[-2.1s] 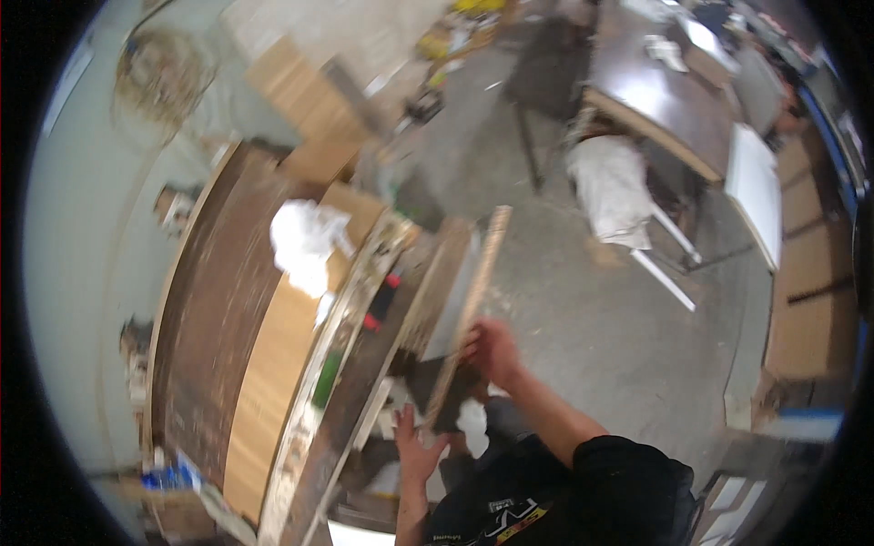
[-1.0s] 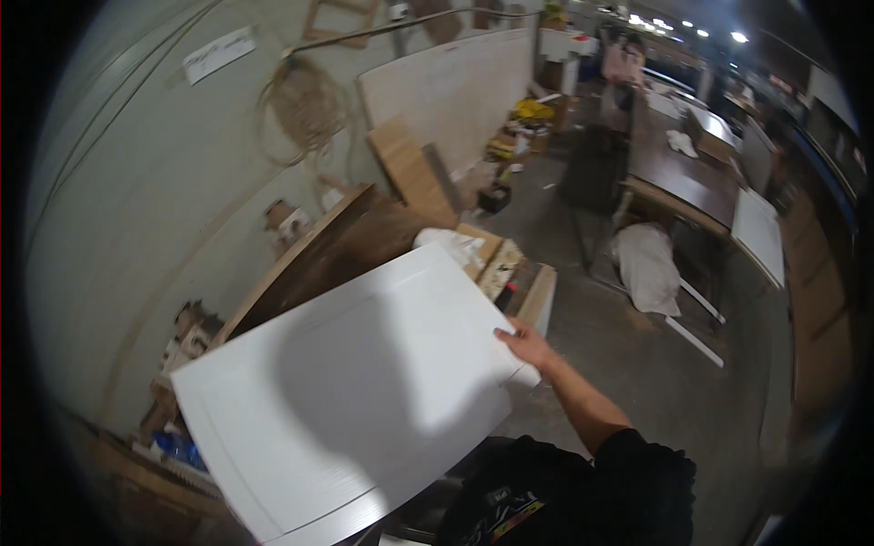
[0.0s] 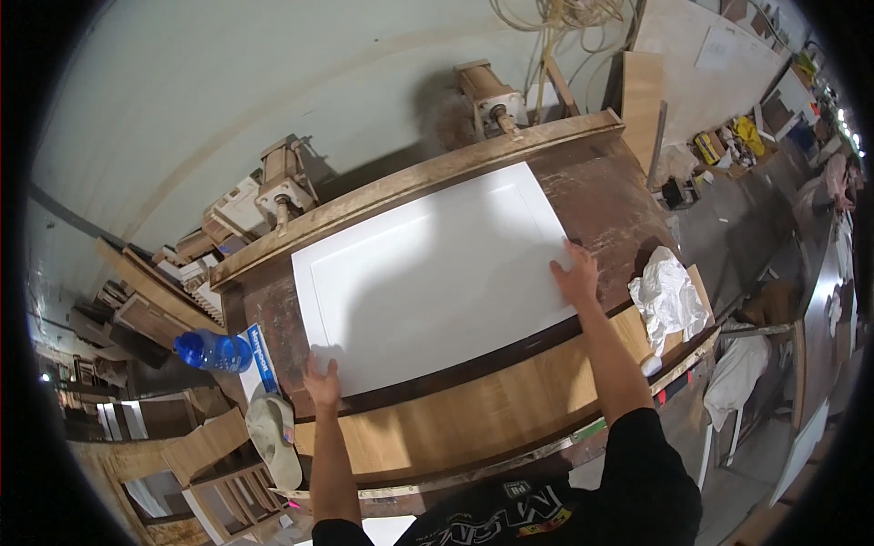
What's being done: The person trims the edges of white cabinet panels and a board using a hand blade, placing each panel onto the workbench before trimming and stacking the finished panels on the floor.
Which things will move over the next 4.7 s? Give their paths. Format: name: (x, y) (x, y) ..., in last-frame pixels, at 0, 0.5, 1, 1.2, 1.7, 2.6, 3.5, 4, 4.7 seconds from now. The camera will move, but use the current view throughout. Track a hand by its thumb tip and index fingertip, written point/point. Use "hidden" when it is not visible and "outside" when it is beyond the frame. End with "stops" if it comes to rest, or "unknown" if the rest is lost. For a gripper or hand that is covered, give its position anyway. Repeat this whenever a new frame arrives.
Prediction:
white cabinet door panel: (430, 280) (443, 292) (442, 290) (444, 285) (447, 285) (438, 289) (438, 295) (402, 360) (472, 496)
left hand: (332, 359)/(317, 346) (340, 351)/(322, 333) (336, 337)/(322, 325) (333, 336)/(320, 325) (334, 338)/(319, 327) (330, 340)/(317, 331) (325, 321)/(324, 327) (256, 410)/(284, 400) (394, 534)/(381, 513)
right hand: (557, 261)/(568, 243) (568, 265)/(577, 241) (561, 251)/(571, 234) (559, 251)/(569, 235) (559, 253)/(569, 236) (556, 251)/(568, 234) (569, 238)/(580, 228) (673, 267)/(656, 255) (655, 399)/(654, 385)

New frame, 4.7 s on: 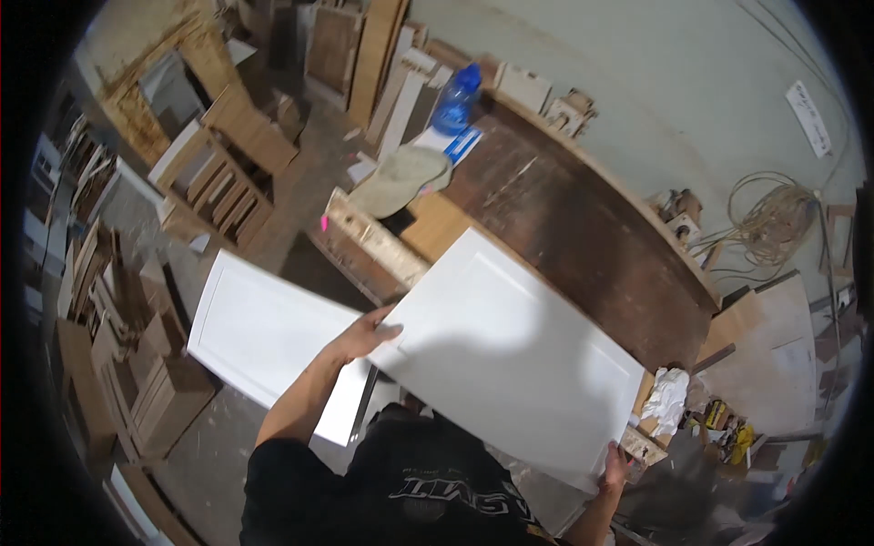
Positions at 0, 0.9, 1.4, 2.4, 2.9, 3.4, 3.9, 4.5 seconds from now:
white cabinet door panel: (512, 358) (488, 396) (348, 371) (275, 343) (287, 346) stops
white cabinet door panel: hidden hidden hidden (555, 449) (555, 449) (555, 449) (532, 443) (622, 463)
left hand: (404, 327)/(403, 305) (389, 408)/(395, 413) (274, 391)/(276, 392) (252, 387)/(242, 391) (303, 399)/(310, 400) (382, 458)/(379, 455) (404, 439)/(400, 438) (602, 495)/(608, 481)
right hand: (613, 442)/(612, 439) (613, 430)/(598, 425) (484, 380)/(489, 377) (404, 398)/(409, 397) (472, 505)/(468, 505) (544, 482)/(545, 481) (579, 467)/(573, 460) (671, 526)/(673, 501)

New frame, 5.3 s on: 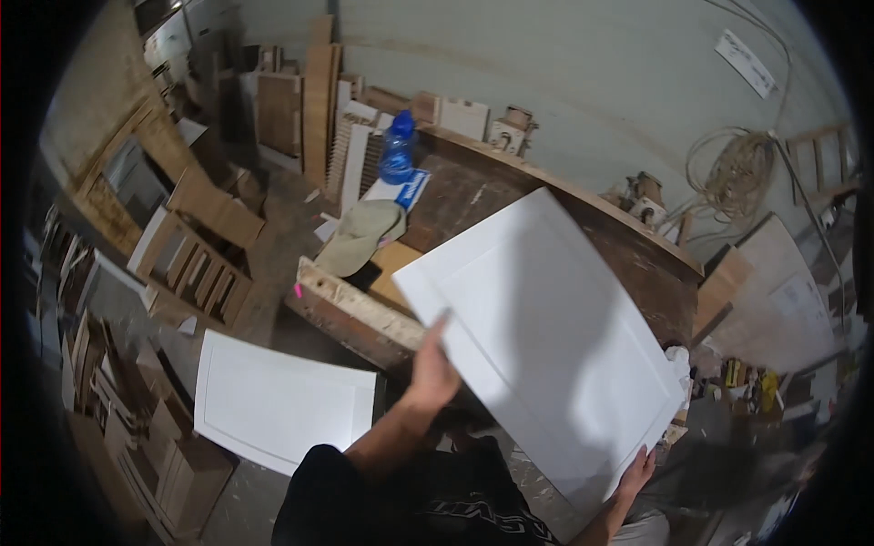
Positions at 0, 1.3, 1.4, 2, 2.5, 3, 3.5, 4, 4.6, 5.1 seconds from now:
white cabinet door panel: (546, 348) (526, 286) (530, 289) (534, 286) (537, 283) (539, 278) (542, 279) (538, 289) (554, 272) (512, 370)
left hand: (449, 317)/(465, 308) (463, 264)/(454, 239) (461, 265)/(452, 239) (480, 226)/(473, 210) (478, 228)/(472, 211) (482, 225)/(473, 209) (483, 225)/(473, 210) (471, 219)/(456, 212) (432, 201)/(444, 218) (402, 338)/(399, 315)
right hand: (646, 444)/(646, 440) (628, 326)/(639, 322) (630, 329)/(640, 324) (636, 305)/(646, 299) (635, 304)/(645, 299) (635, 302)/(645, 299) (635, 303)/(644, 301) (638, 306)/(643, 308) (699, 345)/(691, 342) (640, 412)/(622, 414)

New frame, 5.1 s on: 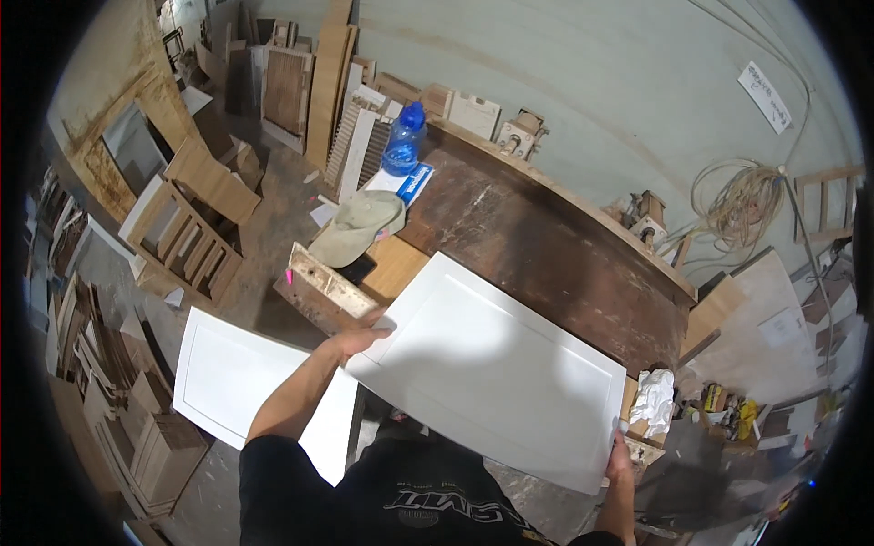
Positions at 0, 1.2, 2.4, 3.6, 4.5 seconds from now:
white cabinet door panel: (494, 371) (388, 427) (269, 386) stops
left hand: (388, 331)/(386, 307) (308, 466)/(320, 465) (239, 422)/(245, 427) (276, 466)/(277, 467) unknown
right hand: (619, 425)/(600, 425) (520, 466)/(518, 457) (431, 451)/(432, 447) (360, 501)/(359, 499) (349, 485)/(350, 483)

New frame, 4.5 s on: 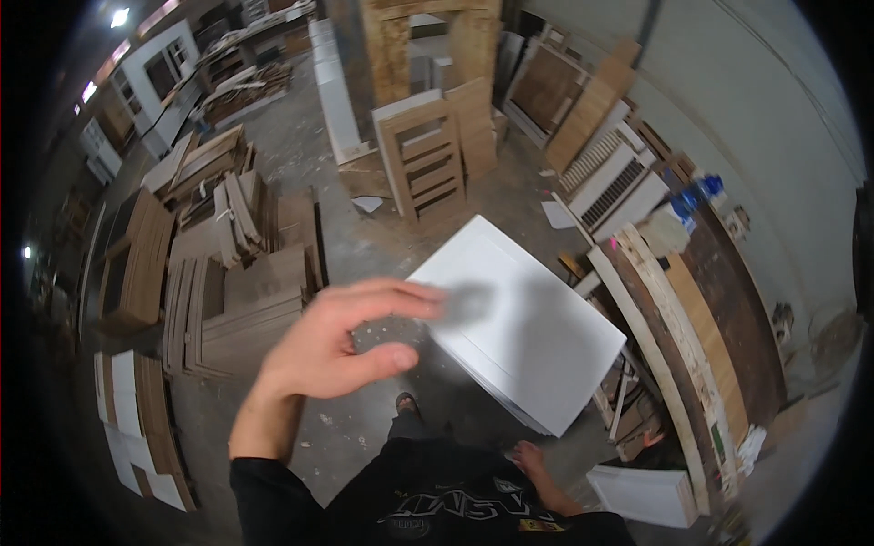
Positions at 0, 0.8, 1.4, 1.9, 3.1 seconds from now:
left hand: (421, 363)/(436, 311) (185, 92)/(209, 86) (333, 153)/(339, 155) (366, 155)/(375, 161) (509, 189)/(507, 200)
right hand: (521, 443)/(517, 443) (494, 337)/(500, 341) (471, 333)/(480, 338) (426, 315)/(427, 337) (435, 219)/(427, 223)

